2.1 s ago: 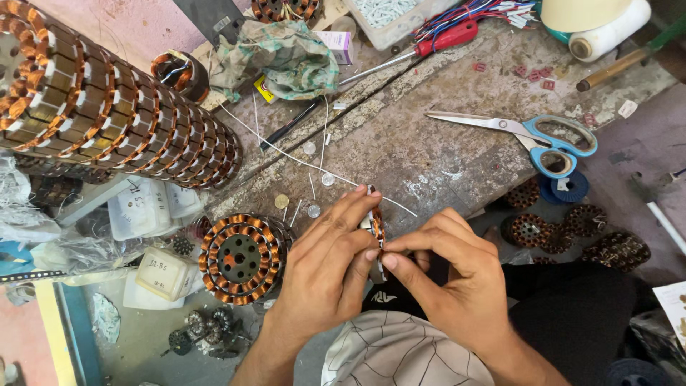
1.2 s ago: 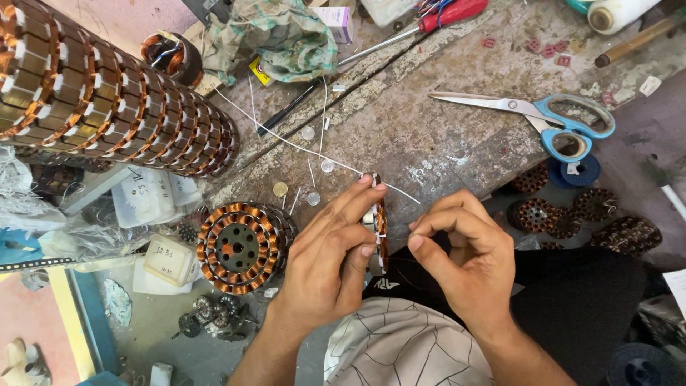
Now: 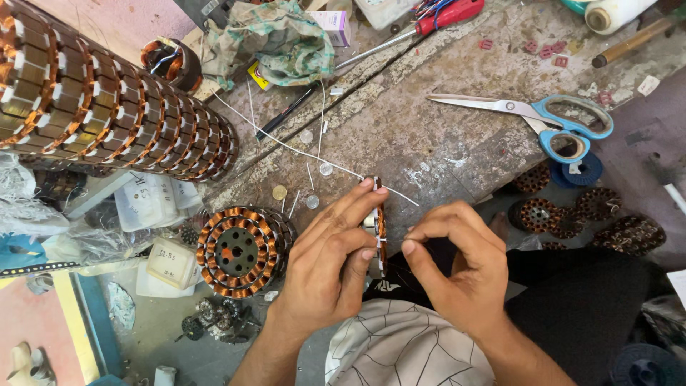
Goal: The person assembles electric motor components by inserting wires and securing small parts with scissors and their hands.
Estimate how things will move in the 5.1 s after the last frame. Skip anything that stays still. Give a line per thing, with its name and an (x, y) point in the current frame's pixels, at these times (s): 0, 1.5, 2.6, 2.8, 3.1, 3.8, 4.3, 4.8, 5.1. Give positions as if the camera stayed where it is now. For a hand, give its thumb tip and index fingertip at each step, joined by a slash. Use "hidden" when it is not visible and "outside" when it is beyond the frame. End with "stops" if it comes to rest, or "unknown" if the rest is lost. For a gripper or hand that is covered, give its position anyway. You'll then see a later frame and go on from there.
copper-wound motor stator: (377, 231) (381, 231) (384, 222) (389, 221) (382, 225) (364, 224) stops
left hand: (373, 240)/(368, 237) (381, 242)/(376, 237) (390, 241)/(361, 216) (366, 239)/(356, 222) (352, 236)/(347, 230) (334, 243)/(333, 224) (329, 239)/(326, 230) stops
right hand: (407, 241)/(411, 234) (409, 242)/(416, 226) (409, 235)/(408, 212) (415, 225)/(415, 207) (407, 227)/(407, 202) (388, 232)/(364, 213) (377, 242)/(358, 218) stops

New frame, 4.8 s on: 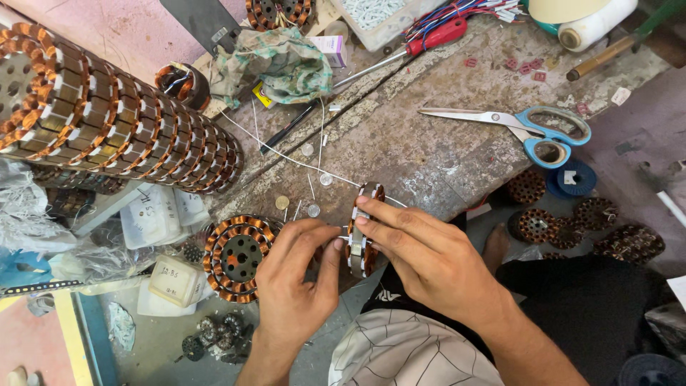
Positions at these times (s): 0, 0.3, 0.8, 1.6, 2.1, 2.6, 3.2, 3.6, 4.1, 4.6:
copper-wound motor stator: (364, 231) (366, 230) (358, 238) (357, 205) (367, 216) (366, 211) (376, 211) (374, 209) (374, 209) (367, 209)
short white insulating sleeve: hidden hidden hidden hidden hidden (401, 218) (386, 229) (386, 226) (383, 226) (397, 224)
left hand: (335, 240)/(334, 231) (335, 241)/(335, 232) (335, 263)/(333, 223) (375, 211)/(363, 194) (382, 225)/(376, 208) (374, 249)/(363, 189) (380, 249)/(364, 187) (380, 248)/(363, 187) stops
right hand: (376, 245)/(363, 221) (380, 243)/(364, 223) (375, 240)/(360, 227) outside outside (414, 220)/(423, 217) (400, 237)/(411, 234) (396, 234)/(406, 231) (393, 231)/(393, 218) (405, 231)/(402, 214)

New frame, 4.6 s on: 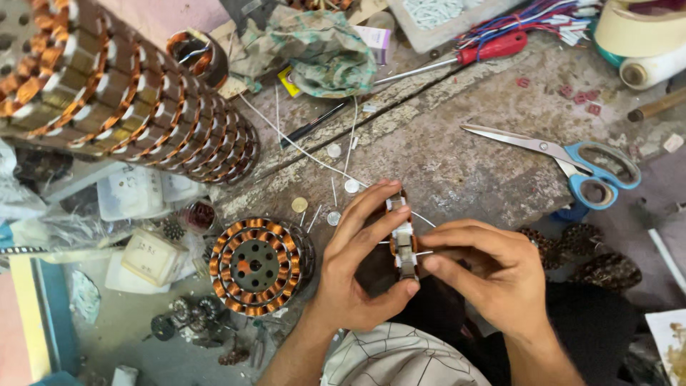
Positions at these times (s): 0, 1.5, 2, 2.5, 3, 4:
copper-wound motor stator: (402, 240) (400, 238) (403, 257) (397, 255) (394, 251) (402, 248)
short white insulating sleeve: (422, 253) hidden hidden hidden hidden (414, 268)
left hand: (414, 280)/(404, 215) (413, 301)/(428, 280) (418, 306)/(418, 285) (423, 306)/(415, 291) (412, 295)/(412, 294) (410, 278)/(407, 250)
right hand: (430, 262)/(429, 243) (459, 322)/(461, 304) (431, 289)/(431, 278) (429, 290)/(437, 276) (425, 298)/(432, 288) (428, 255)/(431, 255)

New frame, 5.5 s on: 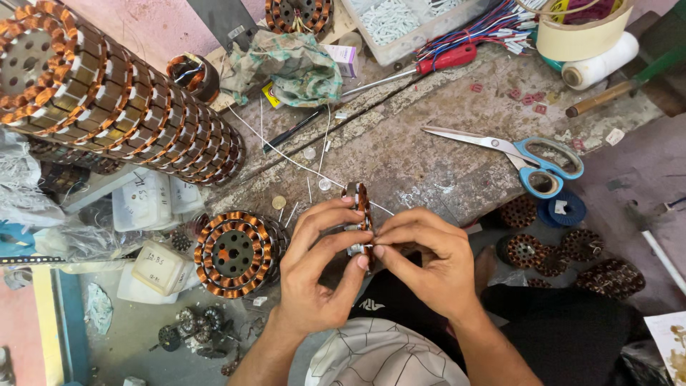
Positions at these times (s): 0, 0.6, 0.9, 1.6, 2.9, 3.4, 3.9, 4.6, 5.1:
left hand: (360, 255)/(365, 236) (364, 258)/(371, 243) (361, 260)/(371, 244) (359, 255)/(361, 237) (373, 254)/(376, 244) (360, 250)/(368, 243) (367, 243)/(374, 236) (354, 245)/(368, 234) (354, 244)/(368, 234)
right hand: (381, 251)/(380, 241) (382, 250)/(385, 240) (383, 251)/(384, 242) (381, 250)/(383, 242) (390, 252)/(391, 250) (392, 249)/(391, 249) (398, 245)/(397, 247) (387, 246)/(389, 243) (384, 248)/(387, 244)

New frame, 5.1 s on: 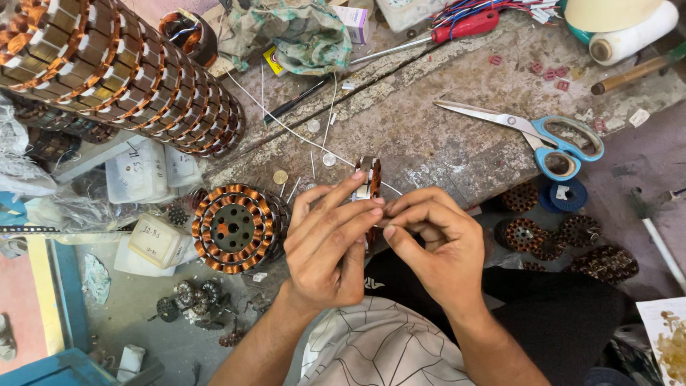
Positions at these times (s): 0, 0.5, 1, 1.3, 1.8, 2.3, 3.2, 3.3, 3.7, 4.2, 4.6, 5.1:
copper-wound motor stator: (368, 199) (367, 203) (362, 196) (352, 190) (351, 187) (360, 186) (360, 190) (361, 191) (359, 195) (355, 194) stops
left hand: (359, 224)/(375, 213) (362, 226)/(366, 208) (375, 226)/(362, 207) (382, 240)/(376, 213) (374, 225)/(371, 219) (379, 224)/(366, 208) (378, 242)/(347, 199) (377, 245)/(343, 203) (375, 248)/(344, 206) (354, 233)/(342, 203) (346, 224)/(342, 215) (338, 212)/(333, 216)
right hand: (388, 229)/(392, 225) (382, 246)/(393, 204) (422, 244)/(430, 226) (405, 216)/(404, 205) (386, 242)/(394, 219) (404, 215)/(413, 215) (386, 226)/(396, 211) (386, 226)/(396, 208) (393, 217)/(387, 205) (394, 218)/(388, 201) (390, 215)/(391, 209) (379, 216)/(380, 206)

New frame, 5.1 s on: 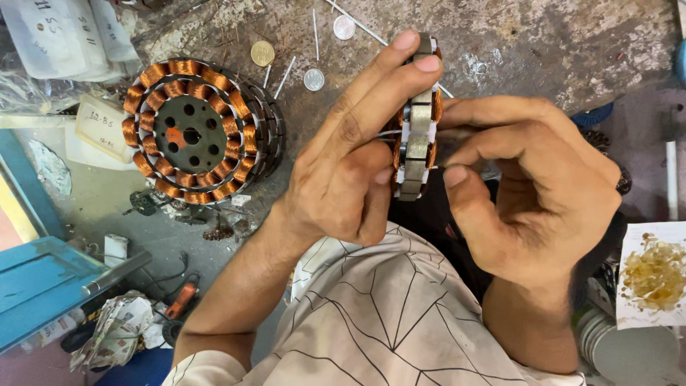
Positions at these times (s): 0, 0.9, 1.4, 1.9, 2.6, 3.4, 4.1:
copper-wound motor stator: (418, 120) (408, 124) (422, 119) (417, 135) (416, 140) (445, 157) (461, 71)
short white insulating sleeve: (434, 167) (406, 165) (390, 164) (388, 177) (388, 178) hidden hidden
left hand: (386, 143)/(381, 150) (375, 161)/(371, 152) (391, 164)/(371, 149) (360, 179)/(327, 184) (371, 183)/(373, 169) (452, 246)/(393, 100) (418, 130)/(433, 91)
right hand: (454, 159)/(462, 143) (448, 165)/(460, 152) (448, 164)/(467, 148) (392, 207)/(425, 142) (389, 217)/(430, 149) (428, 218)/(579, 138) (473, 185)/(452, 171)

